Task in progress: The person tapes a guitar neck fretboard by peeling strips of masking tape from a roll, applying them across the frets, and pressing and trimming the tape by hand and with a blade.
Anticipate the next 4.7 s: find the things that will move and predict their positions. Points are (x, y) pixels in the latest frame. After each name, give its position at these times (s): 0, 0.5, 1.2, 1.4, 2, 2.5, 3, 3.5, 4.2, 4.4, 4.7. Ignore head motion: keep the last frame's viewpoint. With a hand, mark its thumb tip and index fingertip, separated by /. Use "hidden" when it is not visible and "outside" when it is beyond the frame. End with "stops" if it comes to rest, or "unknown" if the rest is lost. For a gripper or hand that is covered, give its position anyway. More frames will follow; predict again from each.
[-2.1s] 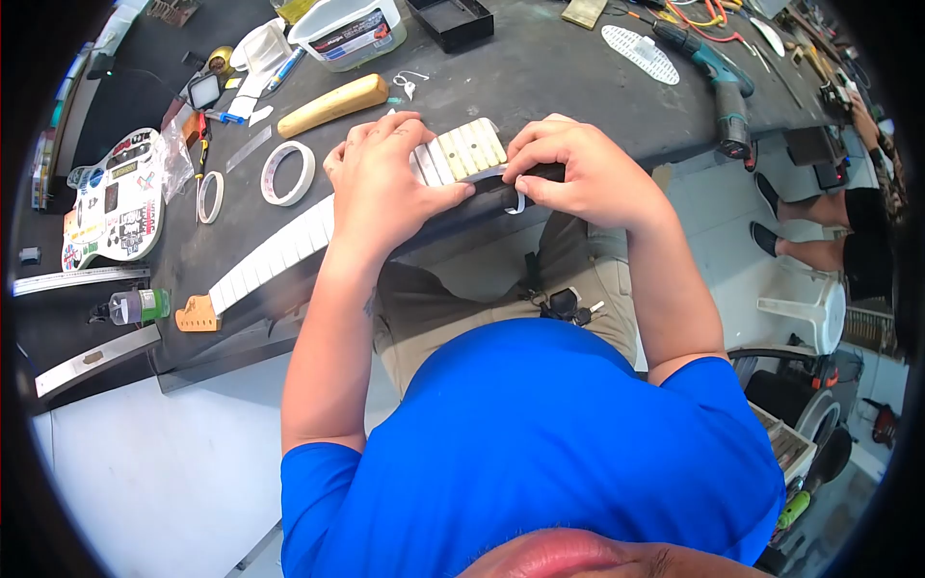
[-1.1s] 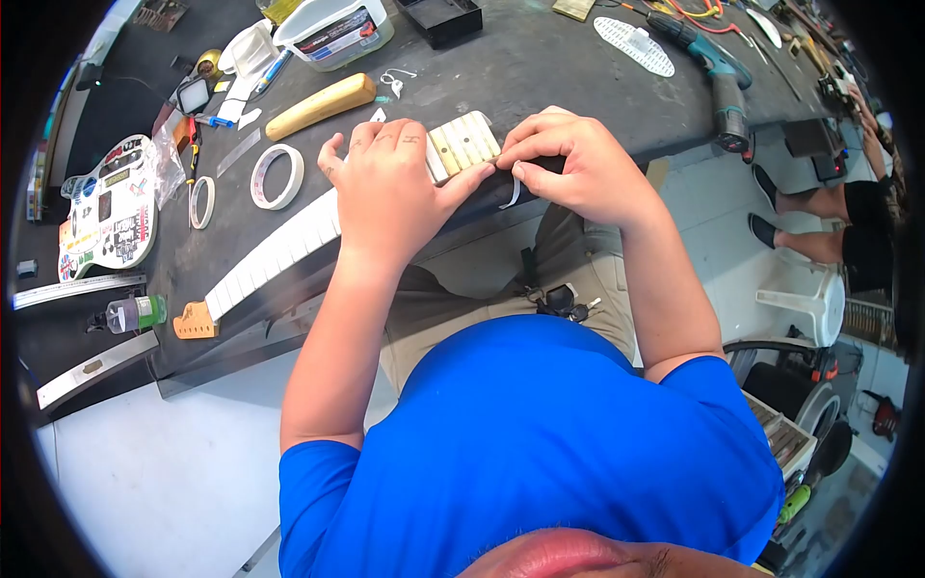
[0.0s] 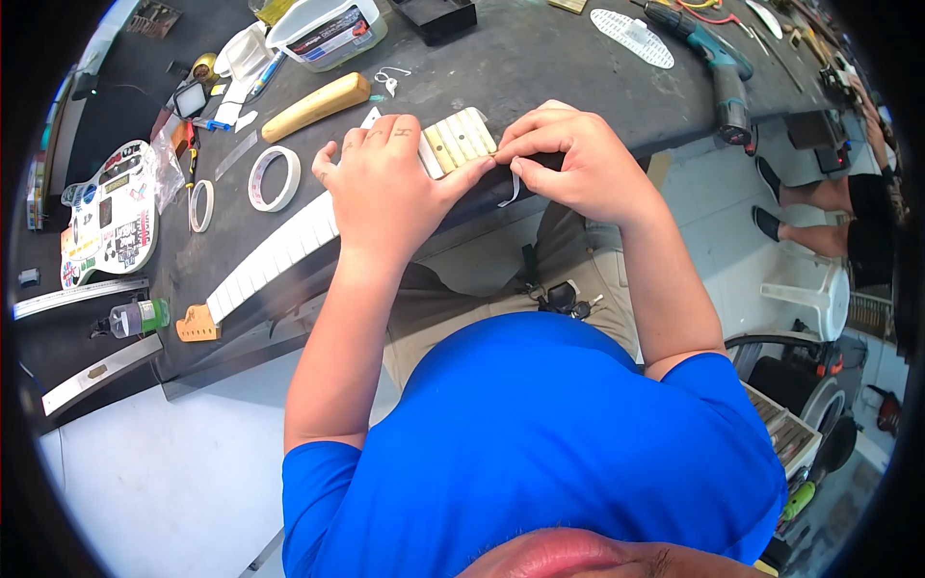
narrow strip of white masking tape: (515, 188) (514, 186) (528, 156) (516, 159) (532, 179) (507, 157) (486, 107) (483, 116) (481, 125) stops
left hand: (476, 163)/(413, 134) (472, 160)/(413, 134) (488, 156)/(422, 139) (480, 150)/(425, 121) (496, 127)/(507, 96) (488, 109)/(487, 119) (469, 78)/(483, 82) (465, 87)/(477, 88) (463, 91)/(463, 104) stops
right hand: (521, 168)/(503, 159) (522, 165)/(502, 156) (535, 134)/(530, 131) (521, 133)/(522, 135) (521, 156)/(505, 83) (503, 134)/(496, 83) (529, 142)/(500, 112) (509, 159)/(490, 144) (501, 163)/(496, 152) stops

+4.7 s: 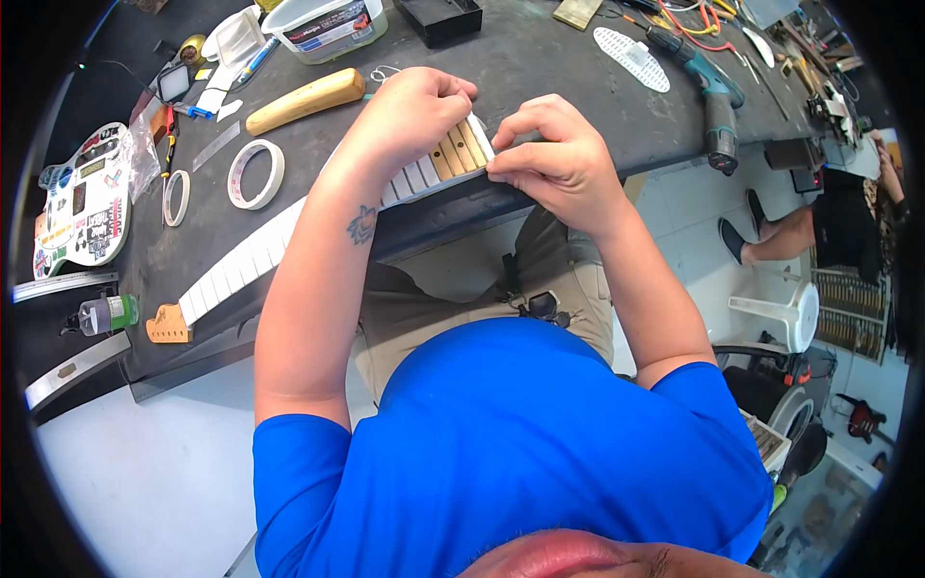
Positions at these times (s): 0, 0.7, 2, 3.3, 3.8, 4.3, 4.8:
left hand: (465, 100)/(460, 115) (461, 102)/(458, 114) (462, 104)/(463, 104) (480, 139)/(466, 117) (484, 148)/(466, 116) (466, 174)/(469, 118) (474, 174)/(469, 117)
right hand: (499, 178)/(496, 166) (503, 175)/(495, 164) (493, 171)/(498, 159) (501, 166)/(489, 118) stops

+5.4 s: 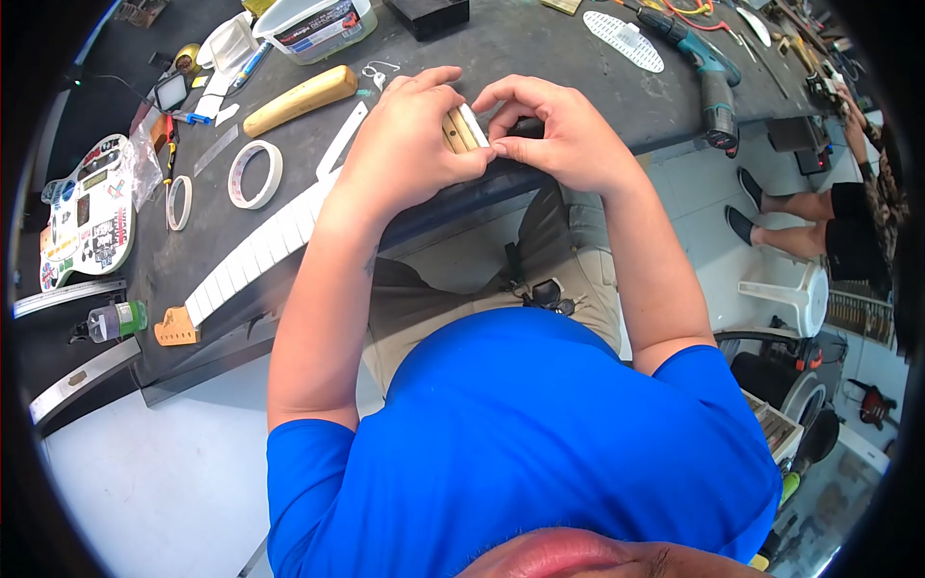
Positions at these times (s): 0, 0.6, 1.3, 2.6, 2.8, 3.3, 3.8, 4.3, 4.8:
wide roll of white masking tape: (254, 175) (254, 175) (254, 175) (254, 175) (254, 175) (254, 175) (257, 173) (265, 198) (279, 214)
left hand: (478, 152)/(457, 105) (475, 152)/(455, 104) (474, 148)/(454, 100) (481, 143)/(462, 106) (482, 140)/(465, 109) (468, 151)/(474, 114) (252, 205)/(250, 194) (292, 255)/(288, 233) (311, 271)/(304, 251)
right hand: (498, 148)/(480, 111) (514, 135)/(494, 94) (486, 187)/(469, 96) (461, 206)/(492, 108) (463, 206)/(483, 110) (532, 143)/(545, 78) (431, 151)/(420, 118) (304, 222)/(299, 199) (323, 225)/(328, 207)

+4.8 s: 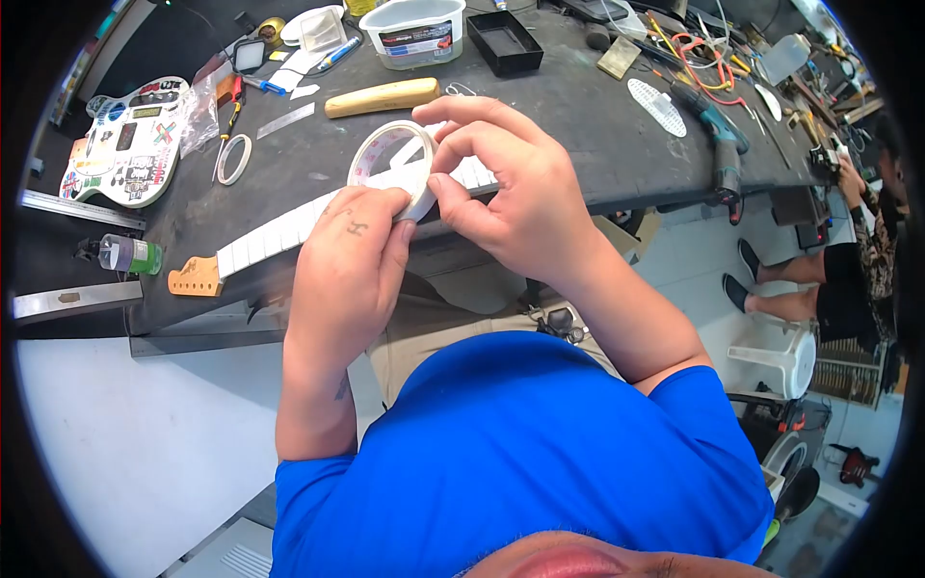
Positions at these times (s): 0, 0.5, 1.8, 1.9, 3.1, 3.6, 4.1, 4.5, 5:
wide roll of white masking tape: (393, 168) (400, 171) (349, 163) (346, 163) (315, 159) stops
short wide piece of white masking tape: hidden hidden hidden (430, 225) (501, 151) stops
left hand: (404, 226)/(406, 205) (411, 209)/(411, 193) (378, 215)/(393, 207) (334, 183)/(342, 175) (490, 130)/(487, 137) stops
right hand: (438, 184)/(448, 171) (438, 181)/(447, 166) (413, 230)/(411, 219) (431, 233)/(435, 219) (515, 188)/(508, 179) stops

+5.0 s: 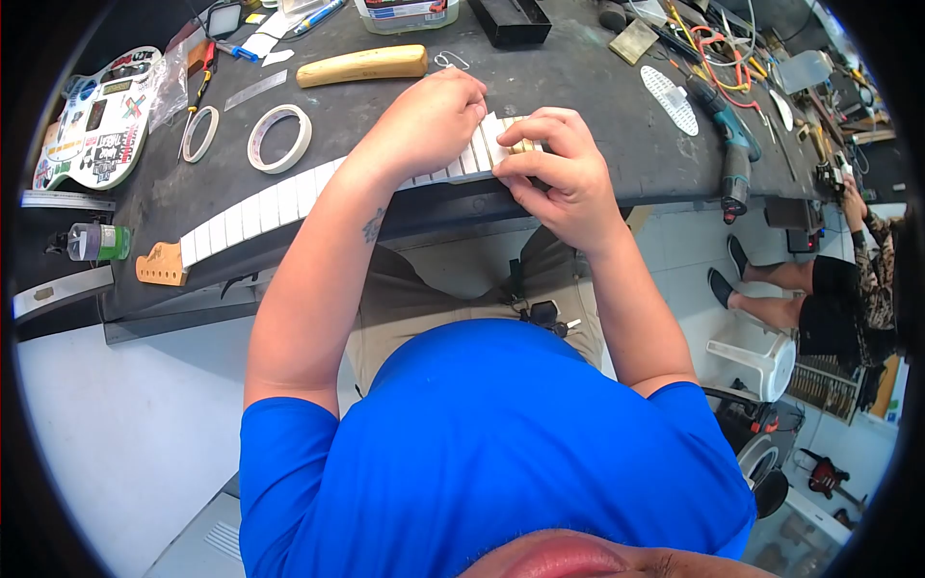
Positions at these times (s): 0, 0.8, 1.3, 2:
right hand: (507, 177)/(505, 171) (506, 179)/(505, 174) (509, 188)/(502, 166) (527, 218)/(507, 173)

